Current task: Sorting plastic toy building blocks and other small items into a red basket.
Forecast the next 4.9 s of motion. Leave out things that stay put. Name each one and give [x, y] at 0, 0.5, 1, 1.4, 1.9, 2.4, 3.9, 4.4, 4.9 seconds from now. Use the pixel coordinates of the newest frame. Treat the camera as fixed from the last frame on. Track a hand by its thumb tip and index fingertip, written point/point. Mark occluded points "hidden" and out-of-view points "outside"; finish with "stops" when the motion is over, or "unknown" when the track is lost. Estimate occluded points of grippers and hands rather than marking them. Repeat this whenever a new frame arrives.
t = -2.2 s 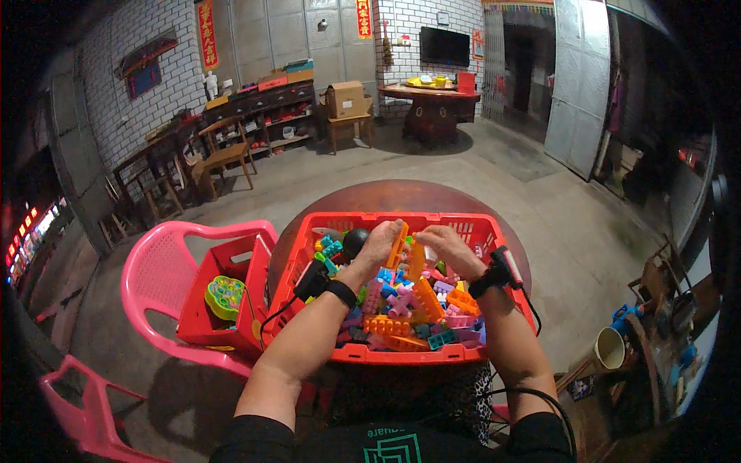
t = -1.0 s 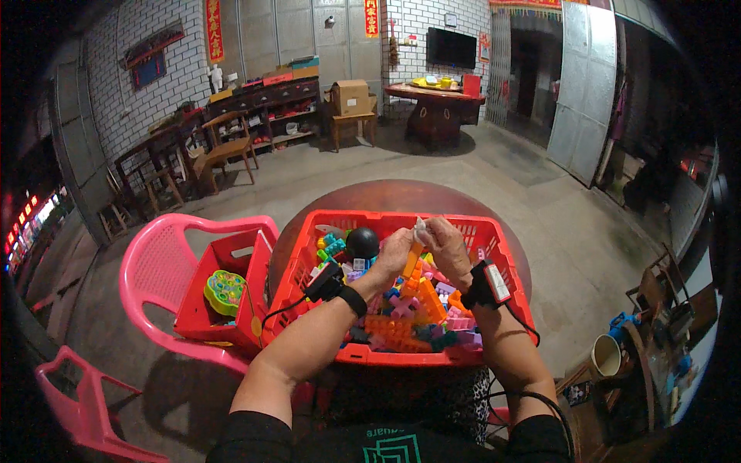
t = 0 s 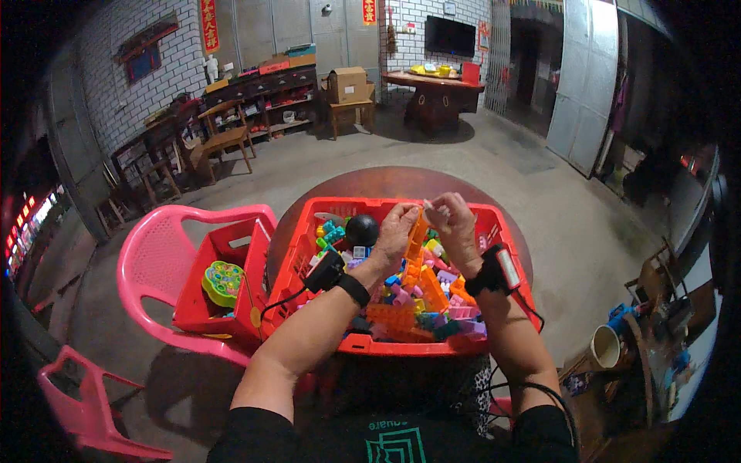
long orange building block: [416, 235] [398, 219] [409, 227] [387, 220] [391, 215] [389, 216] [408, 224] [283, 198] hidden
small crumpled white wipe: [431, 210] [431, 209] [431, 208] [400, 238] hidden hidden hidden hidden hidden
left hand: [410, 207]/[418, 208] [391, 198]/[396, 196] [404, 199]/[416, 207] [376, 195]/[387, 201] [377, 202]/[393, 207] [381, 206]/[396, 209] [406, 227]/[400, 206] [288, 205]/[282, 192] [231, 257]/[225, 252]
right hand: [428, 213]/[433, 209] [404, 233]/[407, 228] [433, 209]/[430, 209] [401, 239]/[405, 235] [392, 239]/[396, 232] [394, 237]/[398, 231] [428, 253]/[412, 241] [426, 264]/[400, 253] [421, 257]/[404, 244]

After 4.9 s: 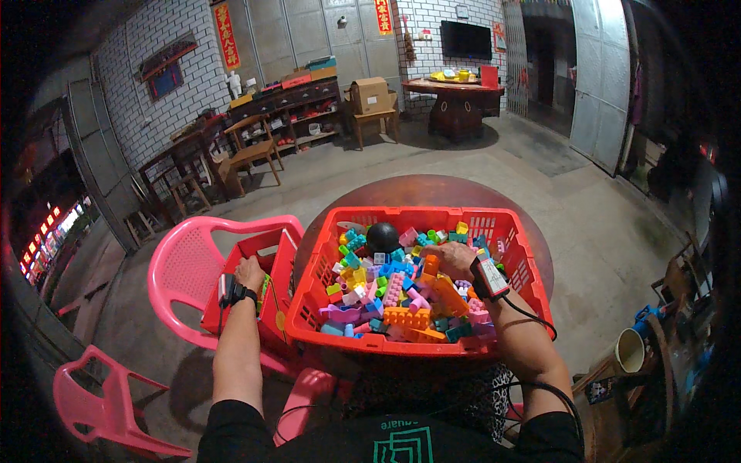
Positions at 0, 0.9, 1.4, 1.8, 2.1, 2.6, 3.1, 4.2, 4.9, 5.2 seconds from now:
orange building block: [431, 267] [436, 224] [433, 234] [429, 236] [434, 228] [433, 233] [419, 232] [439, 236] stops
left hand: [258, 267]/[253, 262] [433, 233]/[430, 221] [444, 240]/[439, 228] [446, 248]/[442, 231] [446, 246]/[443, 224] [438, 250]/[437, 227] [430, 239]/[423, 215] [443, 230]/[449, 228] [442, 249]/[441, 226] [442, 245]/[440, 226]
right hand: [440, 265]/[423, 252] [449, 230]/[444, 212] [436, 221]/[439, 214] [447, 218]/[447, 214] [453, 210]/[452, 210] [447, 218]/[445, 217] [433, 228]/[433, 224] [454, 211]/[450, 213] [452, 212]/[449, 210] [450, 215]/[444, 217]

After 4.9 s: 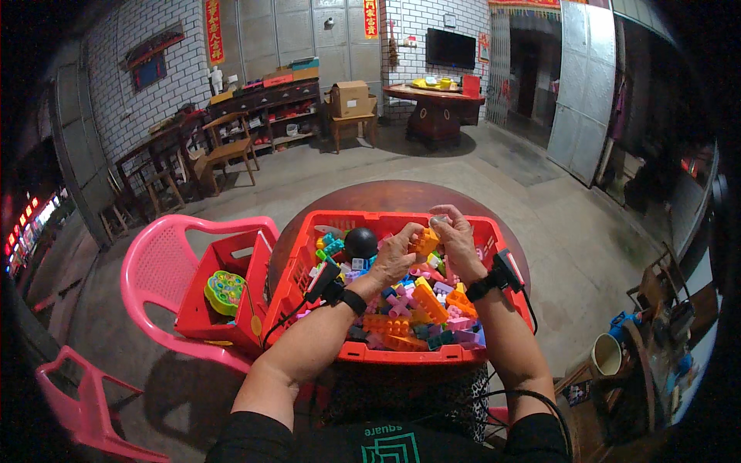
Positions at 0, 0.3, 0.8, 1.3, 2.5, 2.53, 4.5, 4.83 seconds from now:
orange building block: [426, 242] [422, 242] [432, 252] [414, 242] [405, 231] [405, 230] [401, 219] [393, 222]
small crumpled white wipe: [438, 220] [429, 223] [437, 226] [425, 224] [418, 220] [417, 220] [408, 242] [411, 233]
left hand: [423, 255]/[422, 232] [422, 252]/[421, 233] [427, 262]/[433, 241] [419, 250]/[416, 236] [412, 230]/[415, 224] [409, 228]/[412, 223] [406, 222]/[402, 209] [389, 213]/[398, 209]
right hand: [434, 219]/[431, 217] [432, 222]/[426, 223] [441, 217]/[435, 216] [427, 235]/[423, 226] [423, 228]/[421, 220] [419, 230]/[418, 219] [411, 244]/[407, 247] [410, 243]/[407, 239]

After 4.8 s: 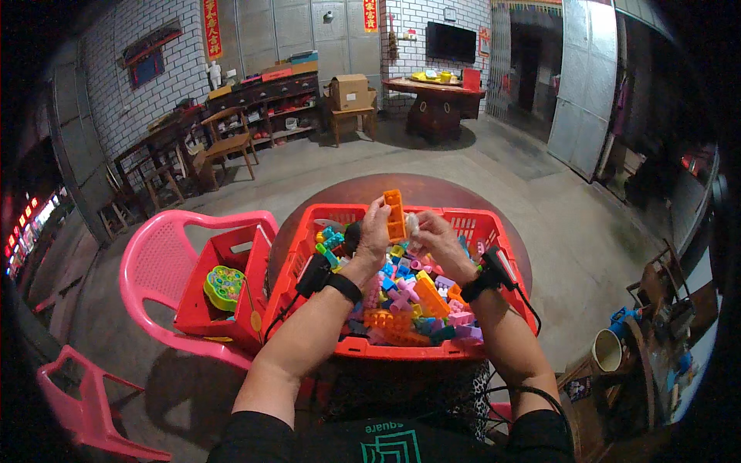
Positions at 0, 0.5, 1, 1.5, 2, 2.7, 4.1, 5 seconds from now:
orange building block: [395, 215] [394, 221] [381, 215] [379, 214] [233, 226] hidden hidden hidden
long pink building block: [372, 292] [372, 292] [372, 292] [372, 292] [373, 289] [389, 231] [419, 234] [405, 220]
small crumpled white wipe: [412, 226] [402, 234] [395, 263] hidden hidden hidden [433, 211] [423, 214]
left hand: [391, 206]/[400, 202] [391, 209]/[396, 205] [381, 201]/[379, 199] [379, 206]/[374, 193] [235, 225]/[231, 220] [284, 213]/[281, 202] [418, 243]/[416, 232] [417, 229]/[411, 218]
right hand: [412, 236]/[408, 232] [402, 245]/[406, 245] [395, 275]/[400, 273] [385, 287]/[370, 276] [379, 281]/[371, 274] [396, 244]/[395, 228] [432, 217]/[433, 213] [420, 224]/[420, 225]

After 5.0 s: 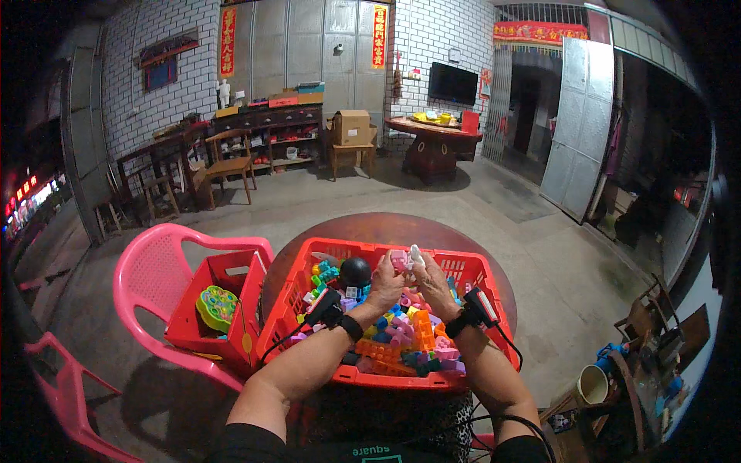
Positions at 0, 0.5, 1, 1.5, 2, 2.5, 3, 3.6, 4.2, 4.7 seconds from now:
long pink building block: [399, 260] [401, 261] [395, 261] [405, 277] [388, 267] [399, 273] [399, 270] [404, 278] [399, 272] [412, 274]
small crumpled white wipe: [416, 256] [419, 257] [431, 251] [421, 259] [400, 278] [412, 271] [420, 259] stops
left hand: [409, 269]/[404, 258] [416, 268]/[408, 256] [395, 266]/[386, 241] [400, 253]/[408, 253] [385, 247]/[382, 250] [398, 258]/[399, 260] [399, 257]/[402, 259] [408, 264]/[407, 269] [399, 260]/[402, 264] [418, 272]/[411, 268]
right hand: [412, 265]/[413, 265] [419, 264]/[415, 263] [430, 257]/[429, 251] [420, 262]/[421, 254] [395, 279]/[395, 276] [408, 269]/[409, 267] [421, 258]/[419, 256] [415, 265]/[412, 265] [415, 264]/[411, 265] [421, 261]/[415, 263]

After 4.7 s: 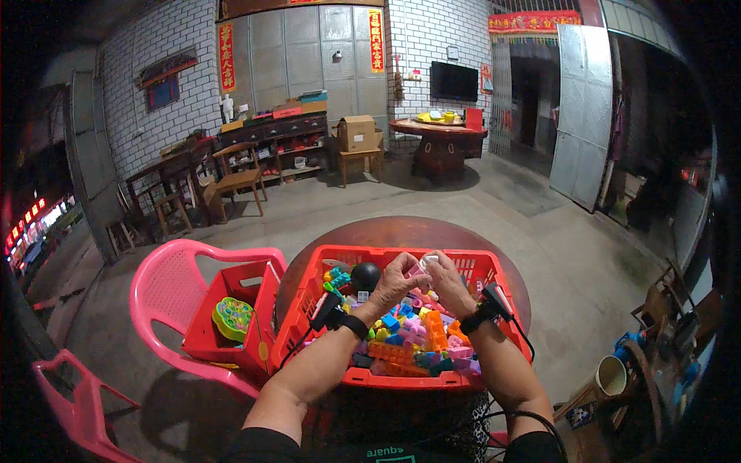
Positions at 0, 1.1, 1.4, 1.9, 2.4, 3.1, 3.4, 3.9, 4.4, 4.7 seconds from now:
long pink building block: [420, 275] [411, 269] [405, 265] [416, 259] [415, 274] [418, 282] [411, 281] [414, 279] [416, 270] [418, 270]
small crumpled white wipe: [427, 263] [412, 278] [408, 282] [442, 256] [425, 271] [427, 269] [422, 271] [421, 270] [432, 267] [433, 265]
left hand: [426, 273]/[419, 269] [409, 253]/[412, 258] [400, 246]/[406, 253] [417, 262]/[410, 256] [424, 284]/[420, 277] [422, 298]/[416, 282] [418, 292]/[409, 276] [421, 289]/[409, 275] [426, 278]/[414, 263] [428, 283]/[422, 264]
right hand: [429, 262]/[423, 264] [408, 280]/[401, 285] [402, 292]/[396, 288] [437, 259]/[434, 250] [424, 269]/[425, 262] [425, 271]/[422, 271] [423, 273]/[419, 269] [424, 268]/[420, 265] [430, 268]/[423, 273] [428, 265]/[421, 266]

